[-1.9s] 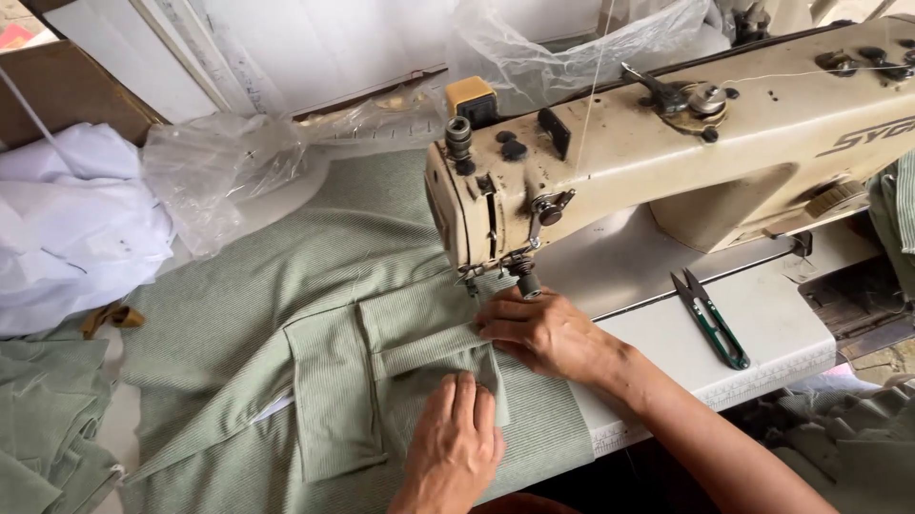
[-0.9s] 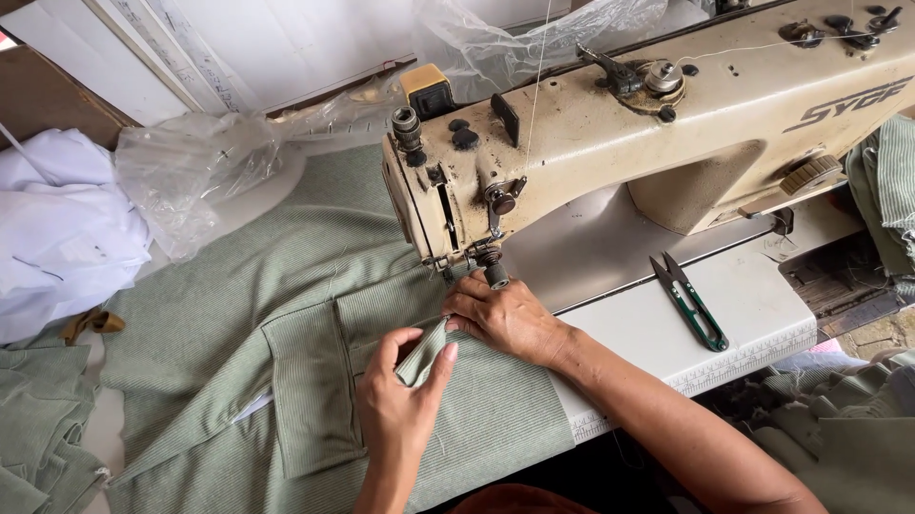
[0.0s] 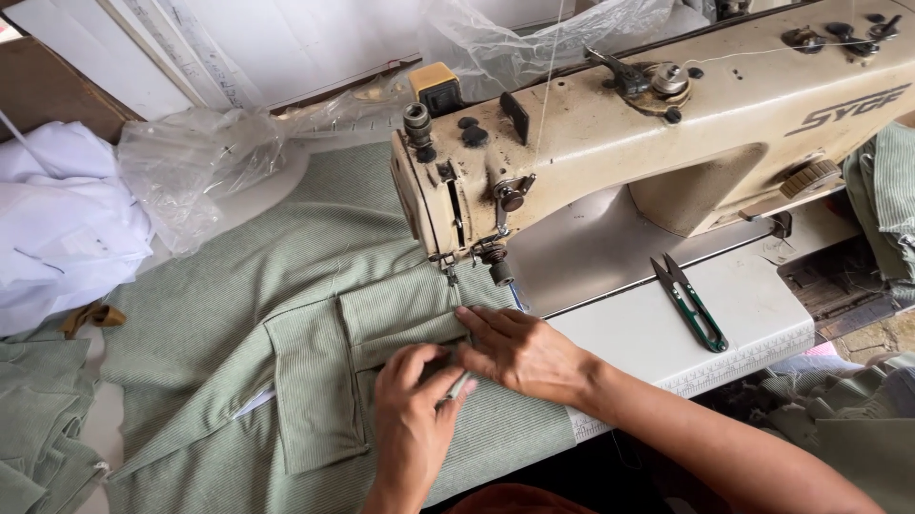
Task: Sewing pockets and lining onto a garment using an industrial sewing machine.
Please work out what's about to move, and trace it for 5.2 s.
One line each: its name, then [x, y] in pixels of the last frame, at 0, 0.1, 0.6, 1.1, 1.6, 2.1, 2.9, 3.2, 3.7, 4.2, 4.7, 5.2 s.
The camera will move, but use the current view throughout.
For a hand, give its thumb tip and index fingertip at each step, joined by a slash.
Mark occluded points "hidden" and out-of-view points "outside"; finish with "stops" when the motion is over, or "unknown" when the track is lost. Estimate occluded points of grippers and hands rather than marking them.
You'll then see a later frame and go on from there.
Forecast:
green corduroy garment panel with pocket: [332, 360] [331, 361] [329, 358] [330, 354] [328, 344] [325, 336] [325, 335] [324, 332] [331, 340] [328, 337] [333, 333] [335, 319]
left hand: [474, 383]/[463, 365] [473, 396]/[456, 373] [442, 363]/[449, 339] [451, 352]/[455, 321] [437, 330]/[453, 306] [438, 327]/[450, 306] [428, 324]/[444, 298] [432, 318]/[443, 290] [372, 353]/[388, 319] [419, 346]/[430, 334] [432, 341]/[443, 308] [431, 326]/[447, 299]
right hand: [476, 348]/[469, 345] [480, 350]/[471, 346] [487, 359]/[473, 354] [481, 358]/[473, 348] [482, 337]/[464, 328] [470, 334]/[451, 317] [470, 331]/[448, 313] [465, 319]/[448, 309] [469, 325]/[450, 320] [469, 353]/[459, 337] [480, 356]/[469, 345] [472, 329]/[468, 327]

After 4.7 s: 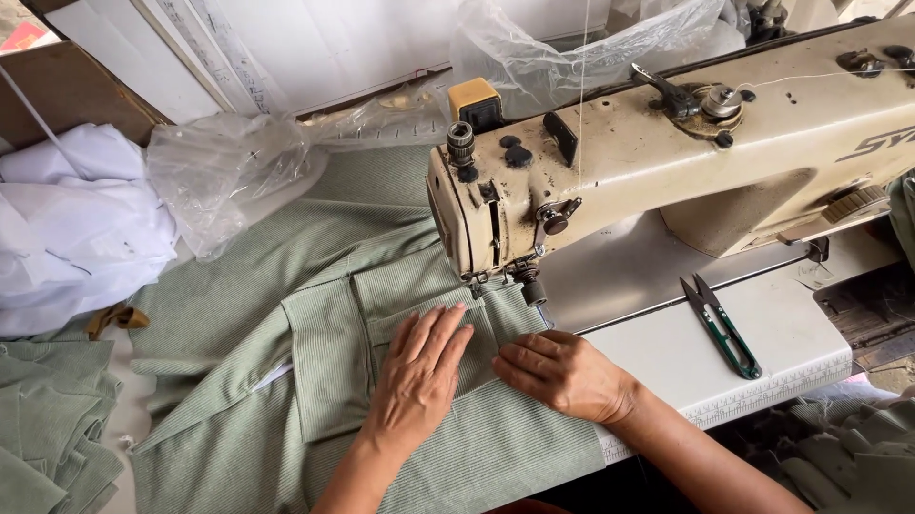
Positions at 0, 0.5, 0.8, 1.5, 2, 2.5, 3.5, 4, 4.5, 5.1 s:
green corduroy garment panel with pocket: [357, 346] [360, 331] [360, 328] [356, 330] [355, 331] [356, 315] [354, 308] [405, 389] [415, 403] [416, 389]
left hand: [455, 355]/[468, 323] [454, 340]/[472, 313] [468, 390]/[483, 360] [498, 387]/[466, 328] [455, 344]/[466, 344] [433, 335]/[466, 319] [430, 309]/[449, 295] [442, 443]/[386, 449] [414, 386]/[402, 325] [499, 388]/[497, 394]
right hand: [506, 375]/[495, 362] [500, 347]/[495, 344] [515, 357]/[493, 343] [484, 342]/[479, 323] [497, 340]/[478, 331] [499, 321]/[475, 303] [513, 300]/[511, 287] [552, 294]/[538, 254] [569, 341]/[567, 298] [554, 372]/[558, 370]

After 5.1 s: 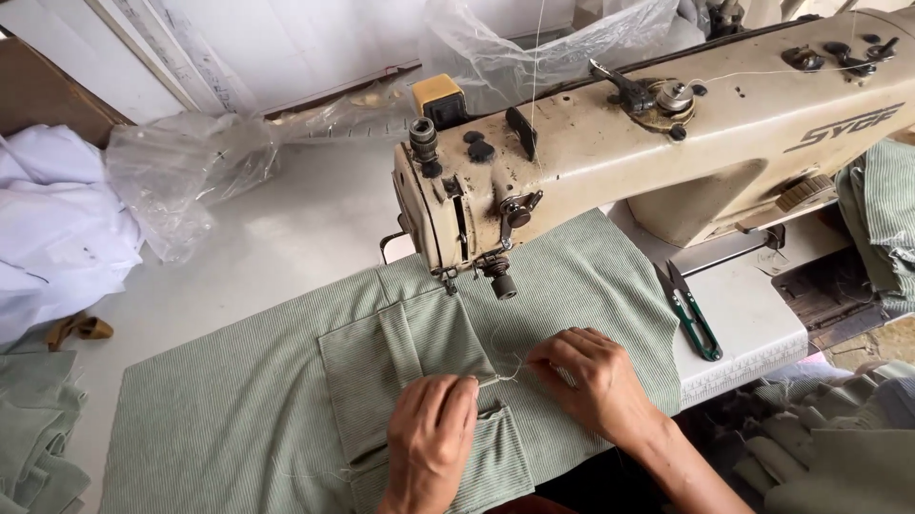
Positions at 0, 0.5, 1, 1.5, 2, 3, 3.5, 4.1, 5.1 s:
green corduroy garment panel with pocket: [393, 385] [393, 388] [394, 385] [393, 385] [383, 370] [381, 373] [378, 368] [373, 352] [365, 342]
left hand: [475, 380]/[473, 385] [462, 379]/[465, 378] [478, 393]/[478, 394] [462, 369]/[453, 327] [442, 347]/[450, 318] [454, 369]/[465, 369] [454, 360]/[464, 352] [445, 340]/[447, 329] [439, 328]/[444, 297]
right hand: [528, 362]/[532, 360] [547, 446]/[543, 406] [465, 349]/[447, 342] [493, 382]/[476, 370] [474, 356]/[463, 348] [570, 511]/[582, 513] [480, 398]/[474, 365] [478, 359]/[464, 335] [472, 324]/[456, 296]

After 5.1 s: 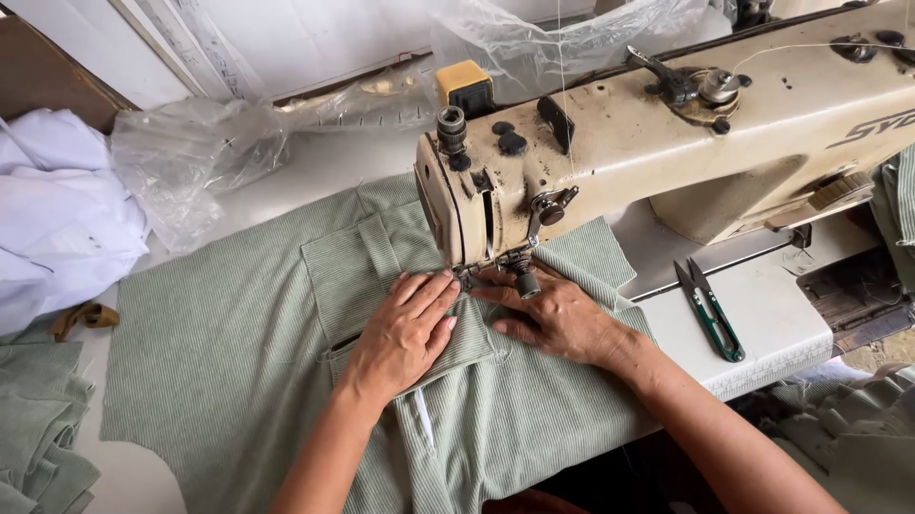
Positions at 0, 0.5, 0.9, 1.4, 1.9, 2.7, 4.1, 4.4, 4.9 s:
green corduroy garment panel with pocket: [379, 336] [382, 334] [387, 348] [398, 352] [464, 349] [462, 363] [463, 351] [476, 337] [476, 328]
left hand: [453, 322]/[458, 291] [455, 323]/[462, 293] [457, 335]/[461, 300] [359, 287]/[346, 252] [438, 363]/[441, 346] [555, 451]/[558, 441] [448, 436]/[472, 371] [457, 380]/[474, 317] [455, 361]/[469, 307]
right hand: [491, 320]/[474, 291] [516, 270]/[535, 293] [499, 364]/[506, 356] [534, 376]/[551, 316] [539, 335]/[541, 278] [566, 359]/[558, 315] [474, 315]/[460, 303] [515, 276]/[507, 274] [491, 322]/[476, 283]

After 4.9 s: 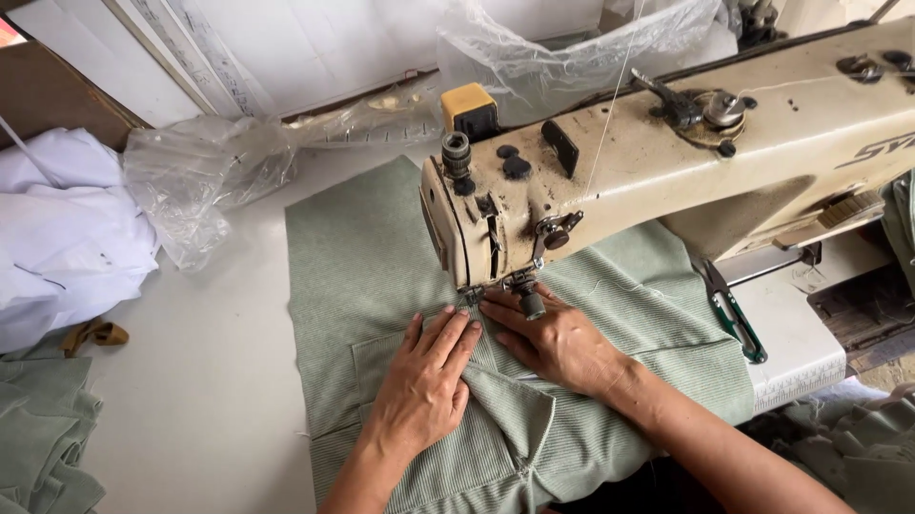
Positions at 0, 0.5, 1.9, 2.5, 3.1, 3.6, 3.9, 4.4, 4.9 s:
left hand: [462, 378]/[476, 324] [456, 364]/[474, 315] [460, 363]/[480, 317] [455, 384]/[460, 405] [459, 374]/[471, 316] [435, 371]/[475, 351] [435, 358]/[464, 326] [467, 373]/[474, 351] [456, 333]/[463, 312]
right hand: [498, 339]/[483, 300] [497, 325]/[481, 290] [499, 309]/[482, 287] [512, 365]/[492, 329] [509, 335]/[486, 308] [513, 369]/[491, 332] [510, 336]/[484, 303] [521, 381]/[494, 347] [516, 330]/[483, 309]

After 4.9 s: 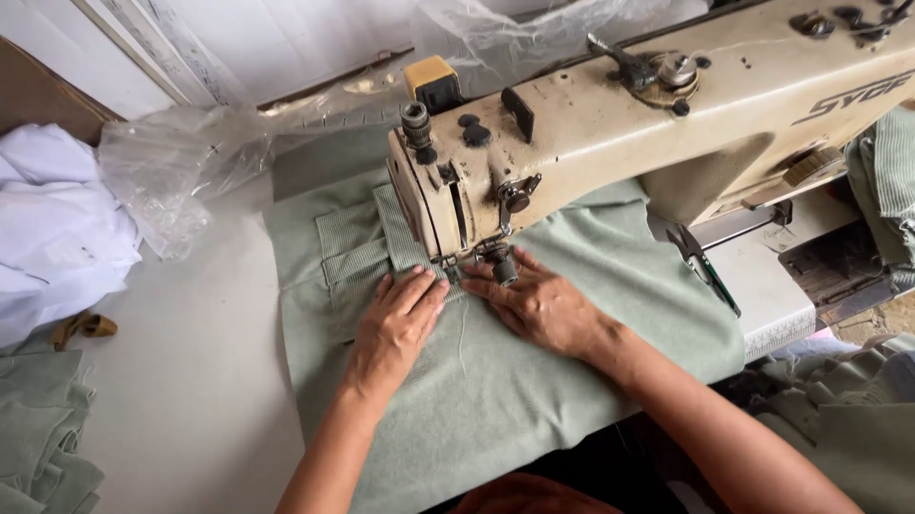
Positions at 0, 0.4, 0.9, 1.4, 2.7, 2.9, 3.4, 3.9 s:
green corduroy garment panel with pocket: [472, 303] [470, 295] [471, 295] [451, 305] [358, 367] [362, 367] [355, 365] [251, 396]
green-handled thread snips: [703, 271] [703, 271] [703, 271] [703, 271] [496, 377] [457, 360] [590, 352] [444, 489]
left hand: [439, 309]/[446, 288] [432, 290]/[434, 272] [459, 330]/[437, 276] [374, 282]/[343, 247] [444, 338]/[425, 349] [443, 338]/[428, 345] [409, 236]/[397, 214] [270, 318]/[267, 299]
right hand: [496, 302]/[463, 283] [487, 278]/[464, 263] [506, 266]/[519, 278] [506, 306]/[513, 248] [475, 391]/[504, 363] [440, 370]/[467, 350] [555, 364]/[586, 315] outside/[426, 483]

